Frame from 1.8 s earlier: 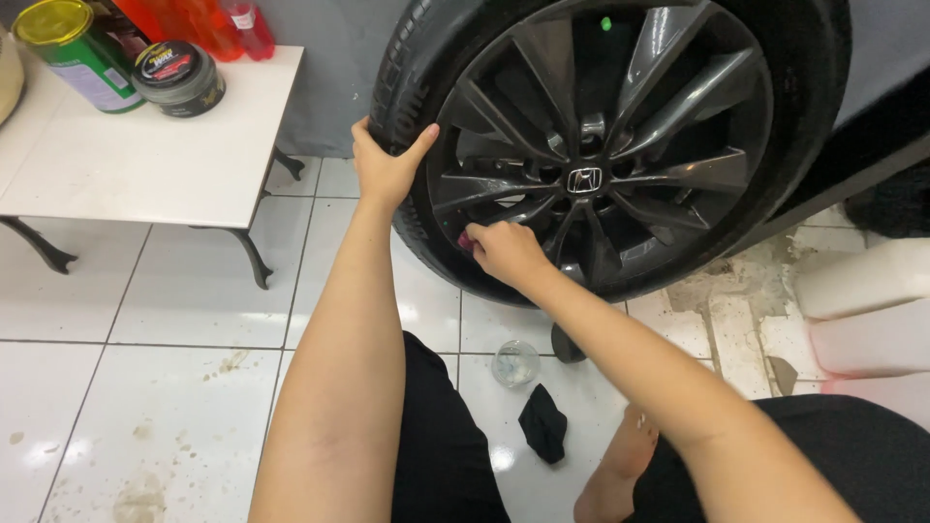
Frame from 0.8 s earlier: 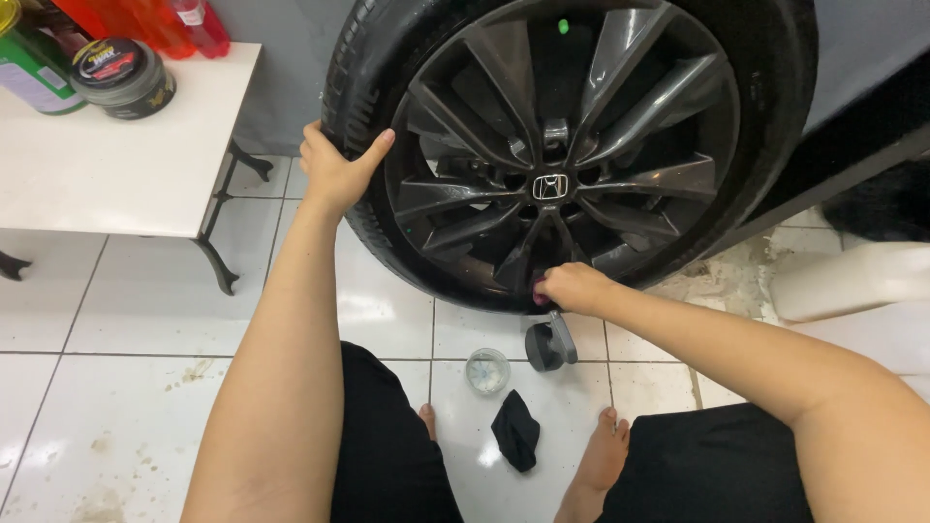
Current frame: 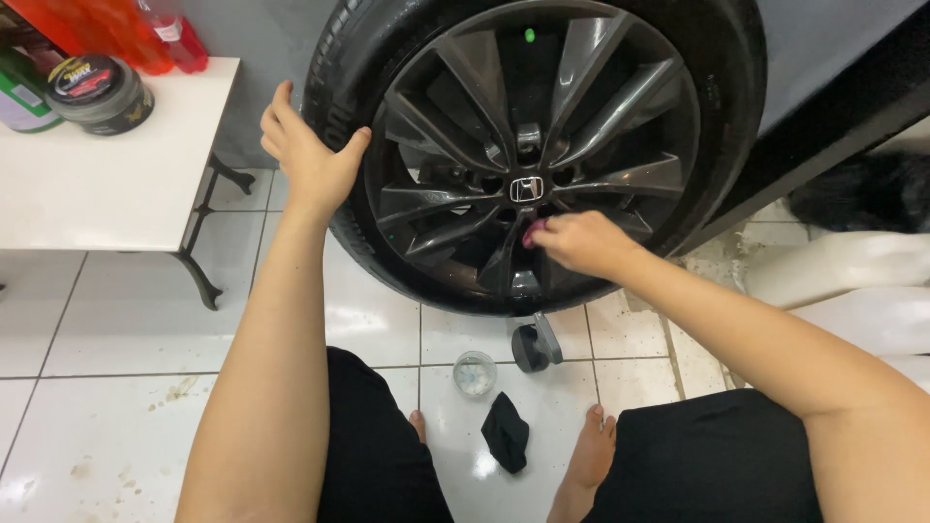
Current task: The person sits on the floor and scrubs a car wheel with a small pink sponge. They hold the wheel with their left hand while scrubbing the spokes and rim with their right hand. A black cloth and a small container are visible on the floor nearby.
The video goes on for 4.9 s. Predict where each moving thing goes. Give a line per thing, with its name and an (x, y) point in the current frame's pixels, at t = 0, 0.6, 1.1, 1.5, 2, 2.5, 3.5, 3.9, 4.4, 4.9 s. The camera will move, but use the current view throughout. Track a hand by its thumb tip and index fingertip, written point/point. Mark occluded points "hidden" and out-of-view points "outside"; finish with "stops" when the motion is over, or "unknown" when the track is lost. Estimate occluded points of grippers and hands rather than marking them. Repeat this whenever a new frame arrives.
small pink sponge: (535, 232) (526, 226) (539, 190) (531, 175) (549, 143) (547, 145) (624, 96) (634, 91) (669, 97) (633, 100)
left hand: (366, 132)/(293, 92) (460, 217)/(446, 208) (446, 210)/(435, 177) (458, 224)/(441, 188) (455, 225)/(439, 184) (457, 243)/(453, 216) (446, 180)/(438, 151) (214, 100)/(207, 107) (289, 118)/(287, 130) (330, 117)/(298, 111)
right hand: (547, 246)/(537, 240) (538, 236)/(532, 234) (544, 200)/(538, 199) (538, 179)/(532, 179) (549, 157)/(548, 158) (557, 136)/(558, 138) (613, 111)/(613, 104) (636, 106)/(638, 99) (659, 116)/(662, 109) (632, 118)/(627, 109)

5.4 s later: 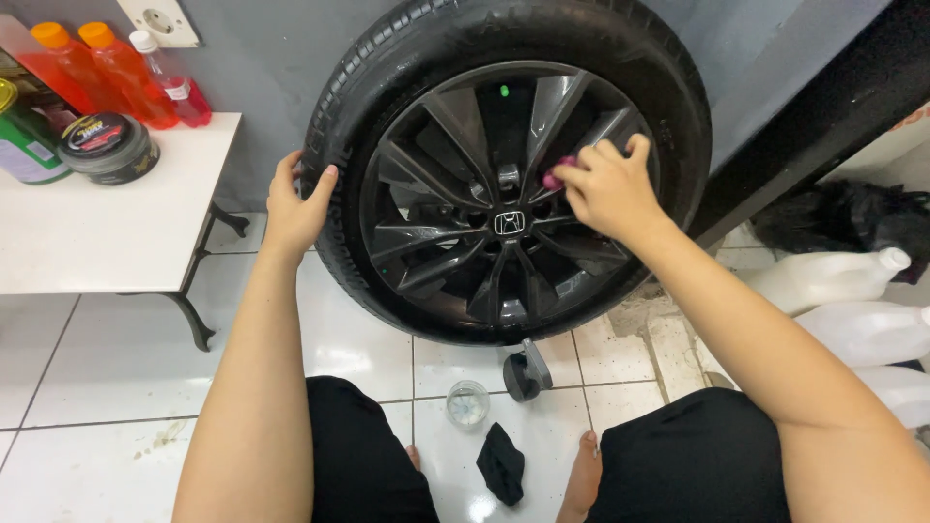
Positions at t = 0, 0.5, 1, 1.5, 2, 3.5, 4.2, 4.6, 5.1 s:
small pink sponge: (559, 174) (554, 172) (552, 171) (547, 166) (562, 169) (539, 196) (562, 176) (558, 198) (606, 201)
left hand: (337, 164)/(297, 155) (362, 182)/(297, 156) (366, 189)/(299, 157) (371, 195)/(297, 161) (371, 195)/(295, 162) (361, 186)/(294, 160) stops
right hand: (573, 175)/(567, 171) (560, 182)/(555, 175) (554, 178)/(557, 173) (552, 171)/(553, 165) (557, 177)/(563, 171) (552, 189)/(558, 186) (570, 177)/(572, 172) (571, 195)/(568, 190) (605, 207)/(600, 198)

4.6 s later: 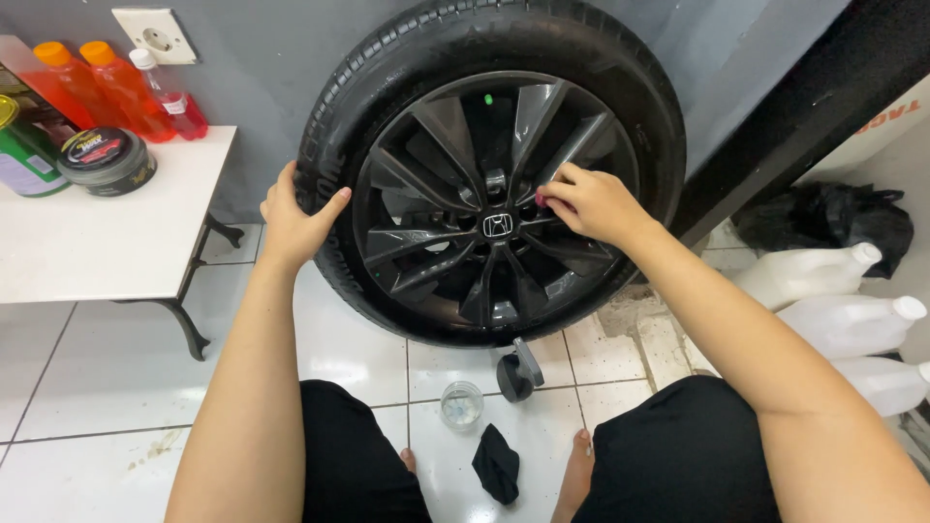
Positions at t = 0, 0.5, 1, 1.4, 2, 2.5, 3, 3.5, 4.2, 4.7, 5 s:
small pink sponge: (542, 199) (587, 202) (563, 208) (558, 212) (563, 206) (565, 212) (557, 213) (565, 199) (589, 199) (589, 206) (608, 197)
right hand: (554, 197)/(550, 191) (587, 208)/(582, 199) (565, 210)/(561, 203) (554, 212)/(554, 204) (552, 207)/(555, 201) (557, 215)/(557, 206) (554, 225)/(553, 209) (564, 212)/(558, 207) (579, 211)/(581, 203) (581, 216)/(580, 205) (600, 206)/(594, 185)

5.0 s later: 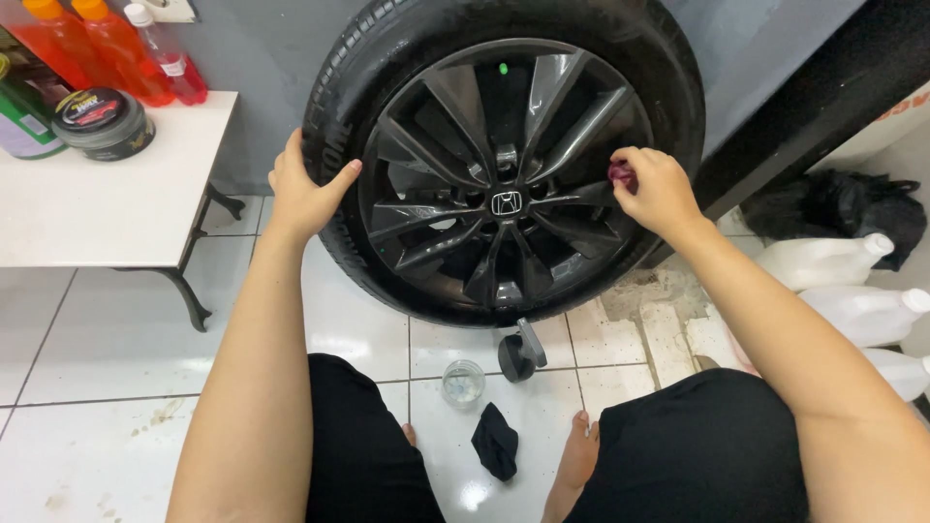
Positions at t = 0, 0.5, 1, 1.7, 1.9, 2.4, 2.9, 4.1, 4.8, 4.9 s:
small pink sponge: (622, 176) (597, 189) (617, 187) (538, 230) (534, 219) (513, 209) (491, 214) (499, 193) (483, 212) (475, 226)
left hand: (360, 163)/(298, 135) (358, 163)/(299, 136) (358, 162)/(298, 136) (358, 162)/(296, 132) (359, 161)/(296, 132) (373, 170)/(295, 132) (380, 168)/(294, 134) stops
right hand: (613, 186)/(607, 164) (597, 197)/(591, 179) (619, 193)/(613, 177) (546, 234)/(540, 233) (544, 225)/(537, 225) (521, 215)/(515, 213) (499, 209)/(496, 210) (503, 198)/(503, 197) (490, 211)/(489, 211) (485, 214)/(484, 217)

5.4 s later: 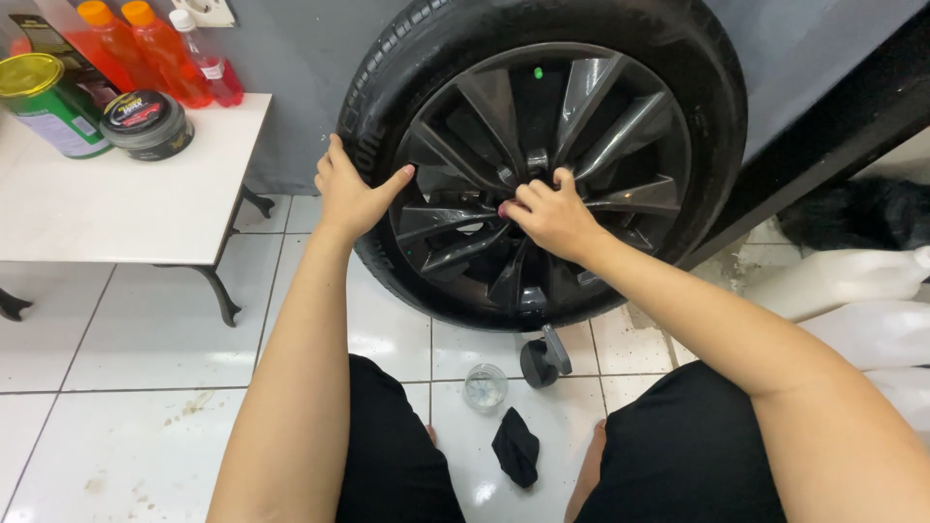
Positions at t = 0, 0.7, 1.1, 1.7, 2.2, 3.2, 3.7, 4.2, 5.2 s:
small pink sponge: (506, 211) (522, 171) (469, 78) (472, 105) (492, 171) (409, 153) (468, 199) (442, 211) (393, 234)
left hand: (417, 169)/(331, 137) (422, 151)/(367, 125) (596, 331)/(574, 311) (577, 340)/(569, 309) (561, 352)/(548, 331) (571, 360)/(562, 335) (562, 348)/(553, 319) (372, 100)/(369, 111) (367, 120)/(333, 126)
right hand: (515, 202)/(513, 205) (530, 174)/(525, 171) (480, 86)/(478, 81) (484, 107)/(479, 99) (497, 175)/(494, 166) (424, 154)/(417, 151) (479, 187)/(471, 190) (479, 186)/(480, 194) (402, 234)/(402, 235)

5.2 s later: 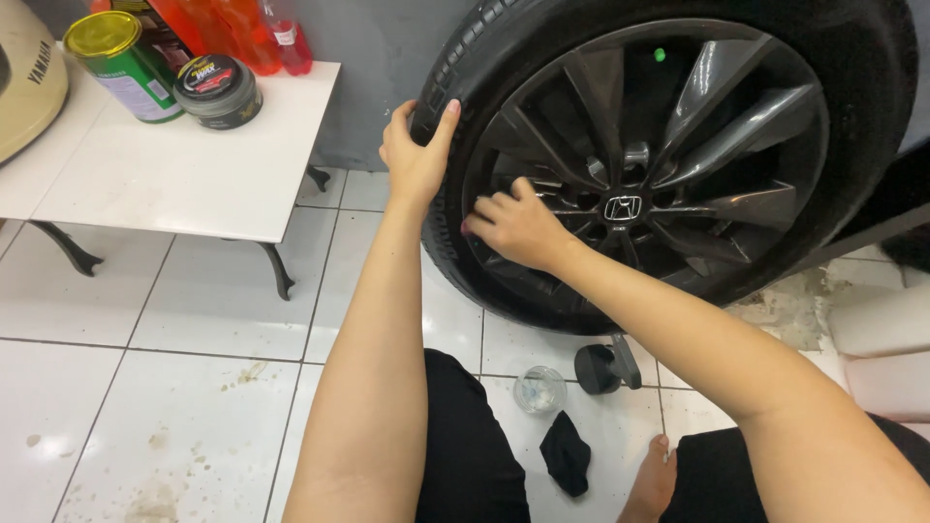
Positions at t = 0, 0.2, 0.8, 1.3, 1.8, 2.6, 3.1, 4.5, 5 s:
small pink sponge: (466, 227) (472, 210) (469, 224) (490, 220) (558, 207) hidden hidden (471, 225) (476, 223)
left hand: (458, 103)/(414, 106) (461, 107)/(416, 106) (473, 120)/(410, 110) (485, 87)/(423, 62) (614, 129)/(598, 100) (596, 192)/(586, 169) (582, 189)/(573, 162) (474, 181)/(399, 142) (478, 193)/(402, 147)
right hand: (476, 228)/(475, 229) (481, 217)/(481, 217) (478, 220)/(477, 218) (501, 232)/(499, 224) (554, 211)/(554, 199) (535, 206)/(533, 201) (557, 207)/(557, 205) (483, 231)/(477, 223) (494, 228)/(487, 219)

